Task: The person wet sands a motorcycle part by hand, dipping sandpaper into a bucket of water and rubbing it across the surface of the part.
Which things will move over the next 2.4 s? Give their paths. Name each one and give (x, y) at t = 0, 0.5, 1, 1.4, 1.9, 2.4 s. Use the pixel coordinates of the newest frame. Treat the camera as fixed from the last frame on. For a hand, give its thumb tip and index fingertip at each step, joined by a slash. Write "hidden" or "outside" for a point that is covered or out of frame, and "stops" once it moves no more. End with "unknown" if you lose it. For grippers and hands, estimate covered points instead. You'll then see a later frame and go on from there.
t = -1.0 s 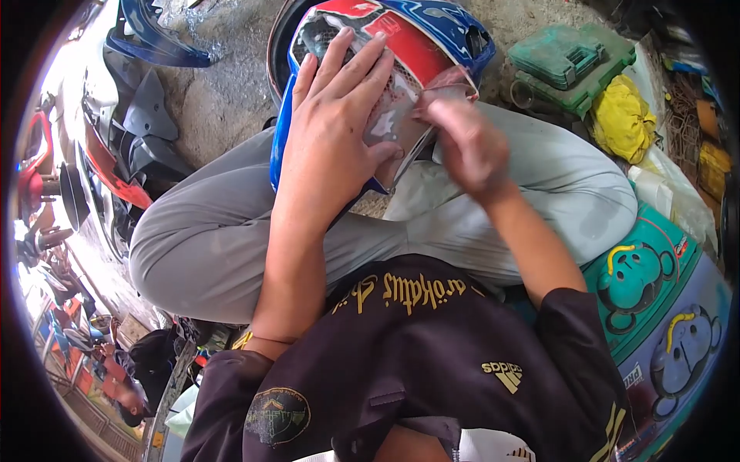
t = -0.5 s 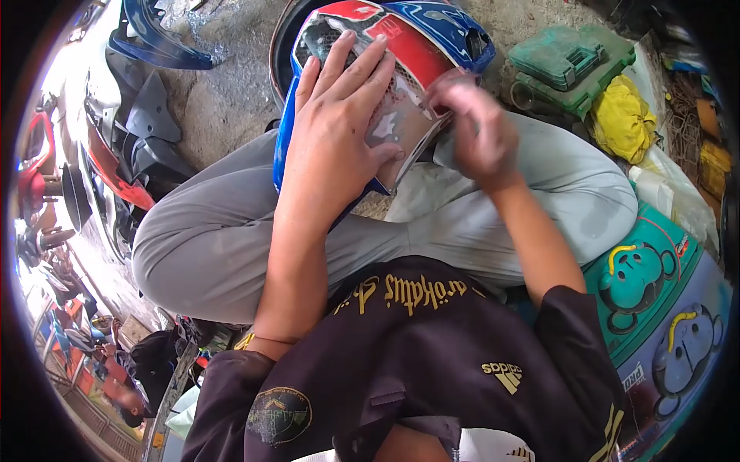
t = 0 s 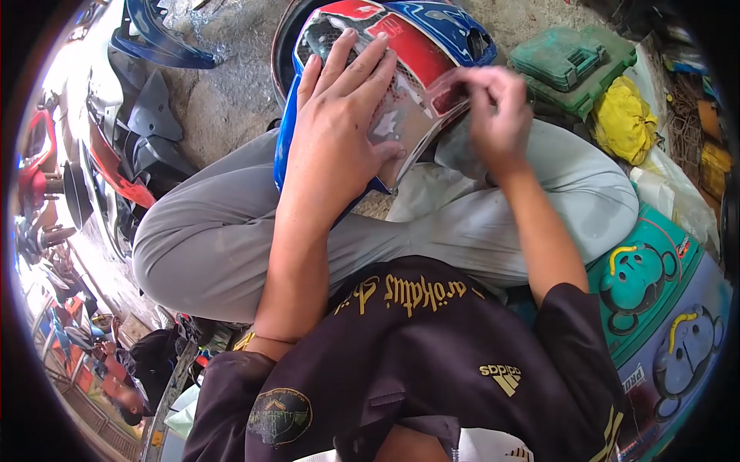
small piece of sandpaper: (459, 87) (463, 85) (470, 78) (430, 108) (450, 94) (457, 88)
right hand: (468, 82)/(474, 71) (475, 83)/(470, 69) (481, 84)/(478, 68) (453, 110)/(443, 98) (465, 94)/(465, 80) (474, 85)/(471, 77)

